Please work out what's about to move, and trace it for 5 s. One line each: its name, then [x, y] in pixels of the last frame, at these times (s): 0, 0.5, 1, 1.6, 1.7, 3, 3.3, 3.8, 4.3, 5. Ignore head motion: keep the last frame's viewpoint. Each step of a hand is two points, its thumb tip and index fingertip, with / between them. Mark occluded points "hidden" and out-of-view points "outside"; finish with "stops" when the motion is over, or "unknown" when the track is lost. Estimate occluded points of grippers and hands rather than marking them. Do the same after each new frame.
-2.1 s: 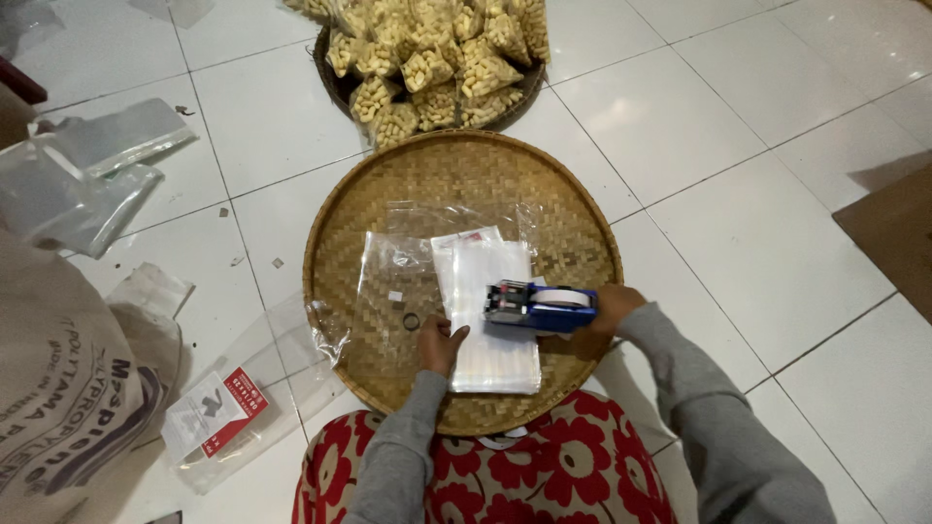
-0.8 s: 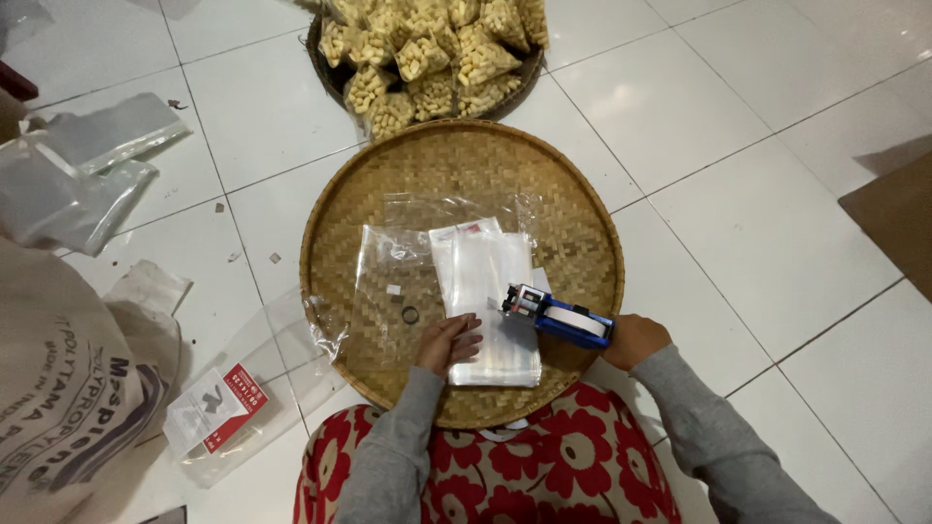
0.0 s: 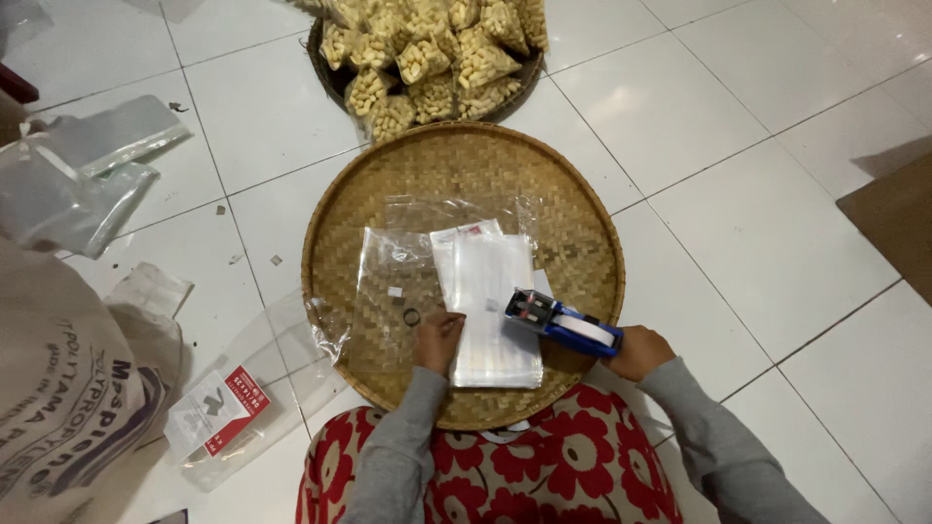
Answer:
blue price label gun: [564, 323] [549, 299] [558, 307] [570, 316] stops
clear plastic bag: [495, 310] [386, 299] [377, 298] stops
left hand: [461, 320]/[459, 315] [405, 307]/[388, 291] [466, 326]/[449, 308] [452, 324]/[450, 320] [451, 325]/[450, 321] [458, 326]/[452, 314] [452, 330]/[450, 320] [450, 331]/[448, 321] [455, 331]/[450, 322] [466, 324]/[466, 325]
right hand: [603, 359]/[608, 351] [592, 322]/[596, 306] [601, 327]/[608, 313] [616, 341]/[625, 333] [616, 341]/[625, 334] [614, 343]/[622, 339] stops

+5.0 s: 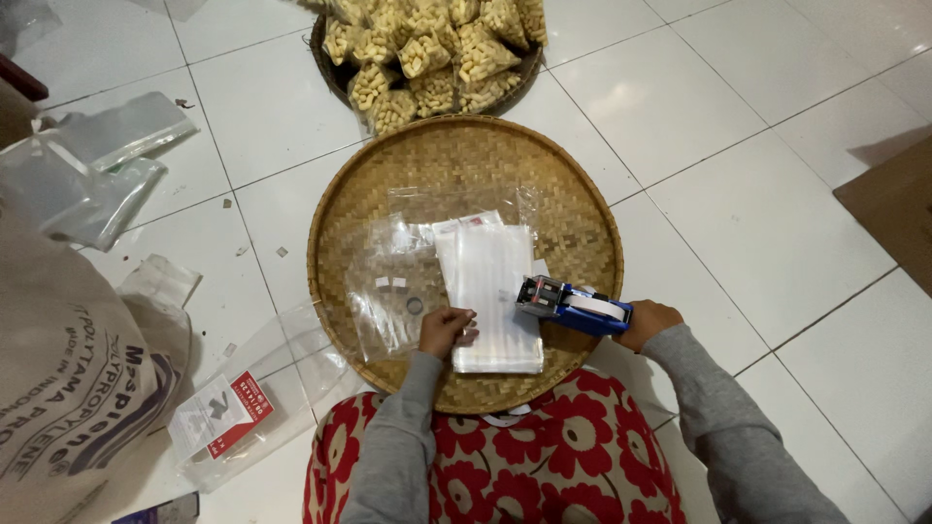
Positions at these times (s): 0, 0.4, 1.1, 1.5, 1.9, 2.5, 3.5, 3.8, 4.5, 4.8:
blue price label gun: [574, 306] [573, 307] [575, 311] [543, 288] [572, 295] [578, 310] [577, 311] [576, 310] [586, 279] [542, 280]
clear plastic bag: [497, 298] [496, 298] [489, 303] [388, 285] [379, 283] [379, 283] [379, 283] [379, 283] hidden hidden
clear plastic bag: hidden hidden hidden [498, 302] [498, 302] [492, 300] [493, 302] [491, 301] [394, 286] [389, 286]
left hand: [470, 314]/[471, 315] [469, 310]/[479, 312] [440, 308]/[445, 304] [420, 299]/[409, 283] [471, 320]/[450, 294] [456, 303]/[450, 294] [458, 306]/[458, 306] [457, 301]/[453, 298] [373, 291]/[355, 280] [449, 305]/[438, 287]
right hand: [615, 336]/[625, 330] [615, 336]/[622, 330] [612, 339]/[617, 331] [587, 306]/[590, 290] [613, 312]/[620, 301] [637, 320]/[639, 320] [636, 322]/[638, 321] [632, 323]/[635, 321] [617, 314]/[620, 301] [581, 309]/[583, 291]

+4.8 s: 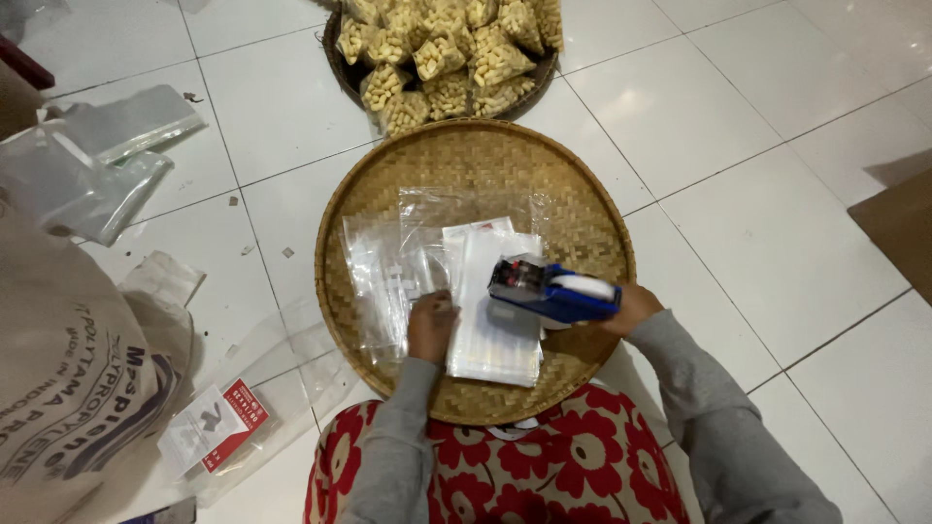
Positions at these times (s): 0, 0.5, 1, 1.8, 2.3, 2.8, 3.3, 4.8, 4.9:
blue price label gun: [553, 290] [582, 311] [593, 317] [587, 316] [587, 317] [560, 302] [574, 311] [586, 323] [590, 324]
clear plastic bag: [497, 309] [497, 309] [498, 308] [496, 306] [494, 306] [395, 293] [393, 294] [393, 294] hidden
clear plastic bag: hidden hidden hidden hidden hidden [495, 309] [495, 309] [482, 305] [411, 295]
left hand: [458, 311]/[447, 293] [470, 315]/[456, 294] [463, 311]/[459, 295] [462, 310]/[460, 298] [456, 302]/[461, 303] [412, 296]/[400, 278] [463, 313]/[454, 298] [440, 299]/[442, 295] [404, 292]/[406, 290]
right hand: [592, 321]/[594, 303] [621, 339]/[630, 326] [632, 346]/[645, 341] [629, 344]/[639, 341] [628, 347]/[635, 344] [600, 328]/[610, 323] [611, 339]/[619, 322] [615, 364]/[624, 355] [618, 364]/[625, 356]

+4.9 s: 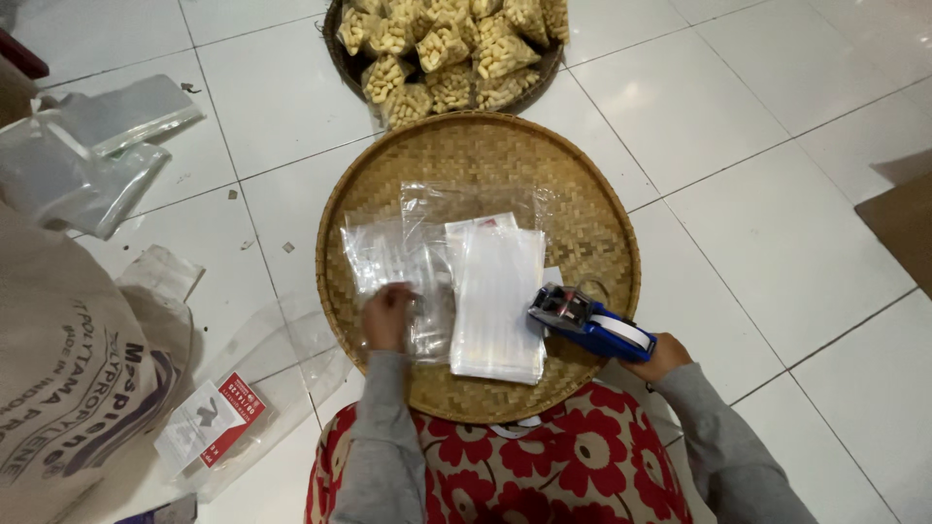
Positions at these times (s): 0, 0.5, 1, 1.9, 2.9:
blue price label gun: [591, 323] [559, 299] [571, 307] [580, 317] [580, 319]
left hand: [406, 291]/[408, 289] [481, 319]/[454, 288] [468, 312]/[459, 290] [467, 303]/[477, 297] [470, 304]/[470, 301]
right hand: [620, 363]/[627, 355] [595, 329]/[600, 314] [608, 335]/[612, 319] [606, 350]/[622, 343] [607, 352]/[622, 347]

